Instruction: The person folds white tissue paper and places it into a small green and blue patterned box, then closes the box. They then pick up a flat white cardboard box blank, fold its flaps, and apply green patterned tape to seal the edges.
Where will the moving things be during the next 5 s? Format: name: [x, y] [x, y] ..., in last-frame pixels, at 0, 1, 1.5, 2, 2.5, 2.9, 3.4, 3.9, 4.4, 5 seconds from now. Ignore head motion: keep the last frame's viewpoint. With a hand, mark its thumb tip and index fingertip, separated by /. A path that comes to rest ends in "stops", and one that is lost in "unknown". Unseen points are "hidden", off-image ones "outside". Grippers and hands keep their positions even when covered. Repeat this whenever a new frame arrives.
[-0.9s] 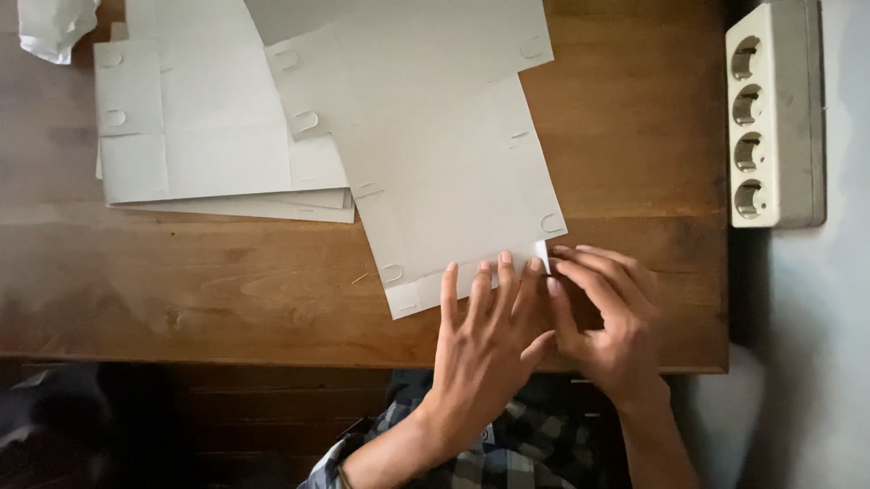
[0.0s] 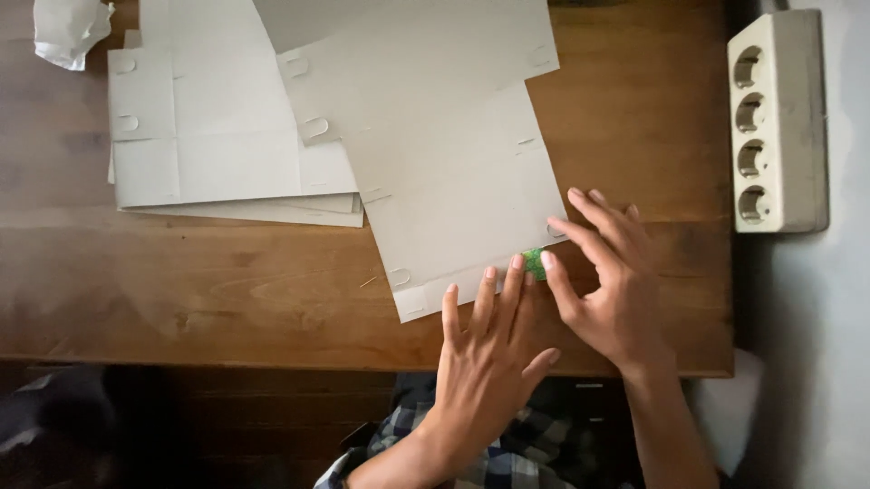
left hand: [553, 351]/[529, 278] [553, 350]/[531, 277] [569, 350]/[530, 283] [563, 351]/[530, 279] [560, 351]/[530, 278] [559, 351]/[532, 278] [562, 353]/[530, 281] [561, 351]/[530, 279] [453, 343]/[418, 313] [423, 346]/[404, 321]
right hand: [554, 254]/[552, 225] [546, 248]/[552, 222] [552, 262]/[551, 225] [555, 268]/[558, 221] [548, 253]/[558, 214] [545, 243]/[557, 215] [557, 269]/[557, 221] [547, 249]/[560, 213] [544, 248]/[544, 224] [441, 289]/[481, 284]

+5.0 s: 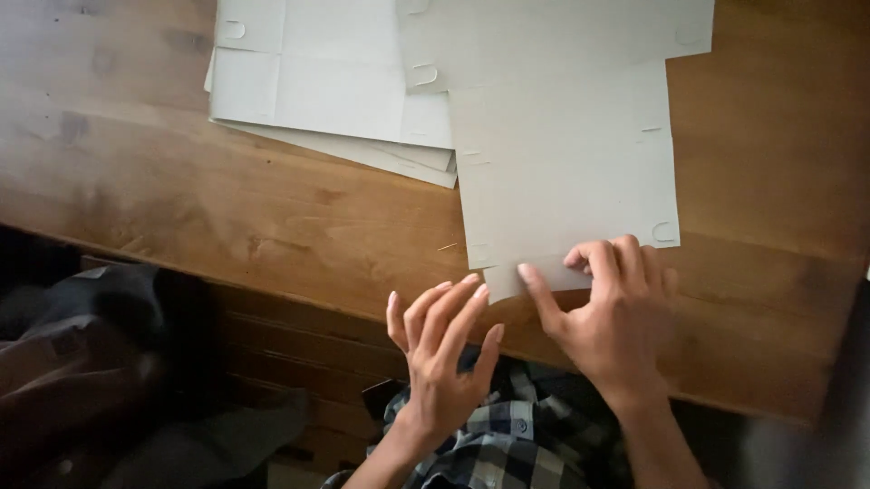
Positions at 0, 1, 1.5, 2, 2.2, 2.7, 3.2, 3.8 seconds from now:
left hand: [498, 323]/[487, 292] [502, 315]/[514, 296] [499, 256]/[479, 256] [501, 273]/[485, 250] [502, 283]/[487, 252] [503, 261]/[486, 258] [501, 276]/[489, 259] [502, 281]/[492, 260]

